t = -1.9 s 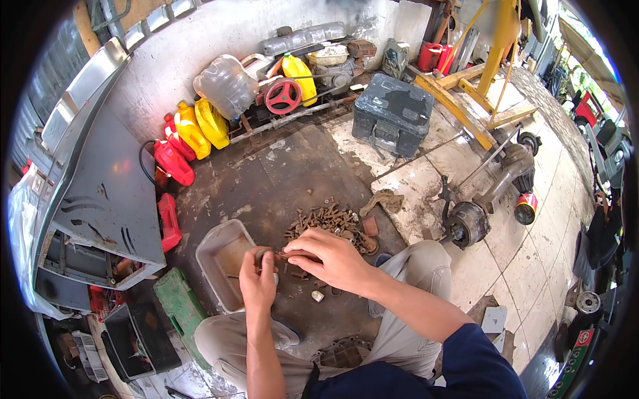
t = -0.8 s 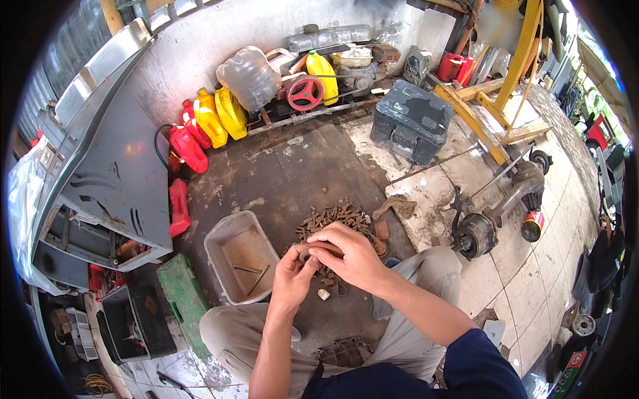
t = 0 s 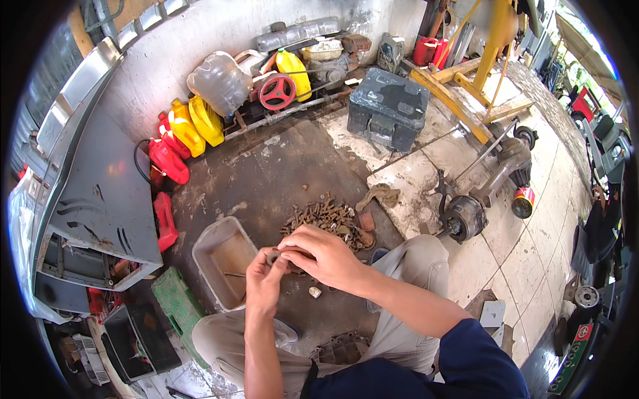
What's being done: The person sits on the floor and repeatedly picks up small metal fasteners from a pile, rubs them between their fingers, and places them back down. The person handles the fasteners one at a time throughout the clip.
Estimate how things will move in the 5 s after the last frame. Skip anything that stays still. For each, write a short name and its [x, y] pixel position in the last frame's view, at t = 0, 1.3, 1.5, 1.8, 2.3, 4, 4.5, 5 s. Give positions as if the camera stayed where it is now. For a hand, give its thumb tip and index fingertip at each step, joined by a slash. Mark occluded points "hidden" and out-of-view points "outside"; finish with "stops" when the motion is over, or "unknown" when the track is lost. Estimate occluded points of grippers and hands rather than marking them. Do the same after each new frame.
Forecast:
round metal washer: [273, 257] [254, 250] [270, 250] [281, 254] [276, 255] [286, 260] [277, 255] [286, 253]
folded reddish-brown sandpaper: [295, 251] [283, 252] [291, 242] [295, 240] [304, 237] [305, 255] [297, 246] [300, 245]
left hand: [286, 256]/[288, 253] [258, 250]/[262, 246] [273, 252]/[273, 243] [285, 255]/[279, 247] [279, 257]/[273, 247] [288, 263]/[290, 257] [282, 254]/[287, 252] [295, 258]/[288, 256]
right hand: [288, 255]/[285, 245] [286, 256]/[283, 246] [289, 249]/[288, 238] [292, 253]/[290, 241] [294, 244]/[290, 232] [297, 254]/[292, 245] [297, 256]/[284, 244] [295, 250]/[291, 237]

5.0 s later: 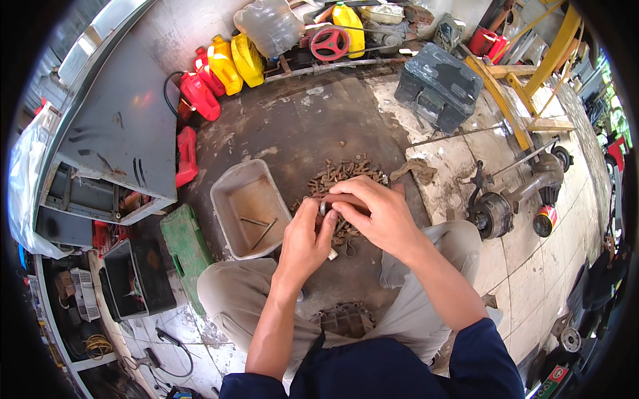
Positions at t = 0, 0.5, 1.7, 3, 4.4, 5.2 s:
round metal washer: [323, 207] [324, 208] [311, 206] [322, 206] [296, 191] [333, 207]
folded reddish-brown sandpaper: [345, 200] [342, 200] [327, 199] [325, 193] [331, 181] [330, 188]
left hand: [332, 215]/[324, 211] [331, 213]/[325, 210] [326, 218]/[322, 212] [330, 215]/[325, 212] [313, 202]/[305, 205] [336, 215]/[336, 204]
right hand: [338, 205]/[338, 190] [342, 209]/[338, 196] [328, 210]/[321, 192] [330, 204]/[321, 192] [341, 195]/[333, 182] [338, 212]/[323, 190]

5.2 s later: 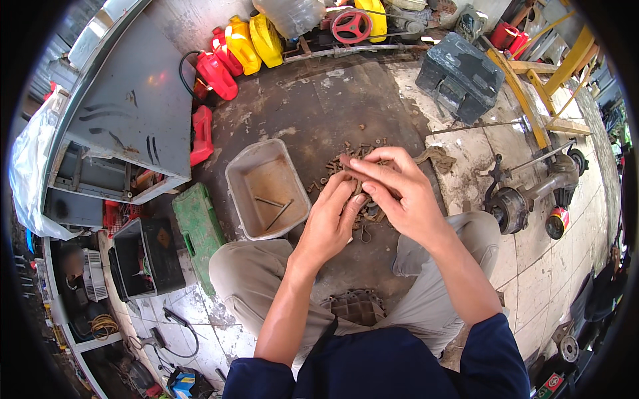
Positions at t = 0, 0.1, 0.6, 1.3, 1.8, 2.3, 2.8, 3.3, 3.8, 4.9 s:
round metal washer: [356, 188] [355, 187] [351, 187] [347, 187] [347, 190] [343, 181] [344, 183] [341, 176] [335, 177] [348, 182]
folded reddish-brown sandpaper: [356, 168] [348, 180] [353, 169] [352, 174] [346, 177] [363, 163] [366, 179] stops
left hand: [360, 196]/[360, 185] [357, 194]/[358, 183] [355, 195]/[347, 194] [350, 194]/[345, 194] [351, 192]/[341, 195] [347, 192]/[340, 191] [350, 192]/[347, 182] [348, 188]/[346, 183] [349, 189]/[347, 185] [362, 199]/[358, 191]
right hand: [363, 193]/[349, 169] [360, 196]/[347, 171] [360, 189]/[348, 169] [358, 191]/[346, 173] [356, 193]/[345, 174] [367, 178]/[356, 158] [360, 188]/[355, 161] [359, 184]/[359, 162] [358, 184]/[363, 168] [363, 180]/[366, 166]

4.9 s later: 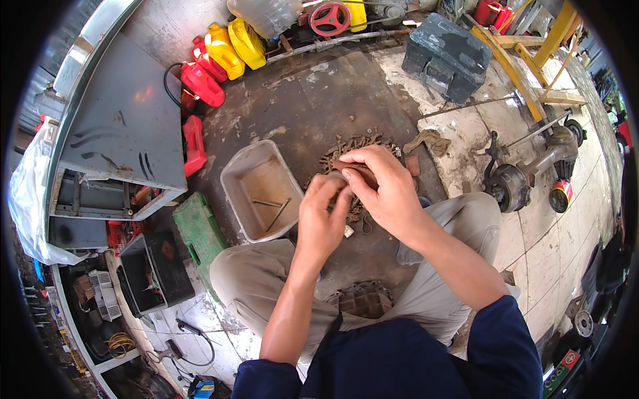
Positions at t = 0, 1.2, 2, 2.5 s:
round metal washer: [336, 176] [331, 175] [309, 164] [350, 175]
folded reddish-brown sandpaper: [354, 170] [351, 171] [360, 159] [377, 153]
left hand: [352, 191]/[348, 184] [341, 188]/[338, 178] [322, 177]/[322, 174] [353, 189]/[361, 176]
right hand: [349, 172]/[351, 158] [350, 176]/[347, 165] [364, 165]/[360, 154] [367, 154]/[364, 140]

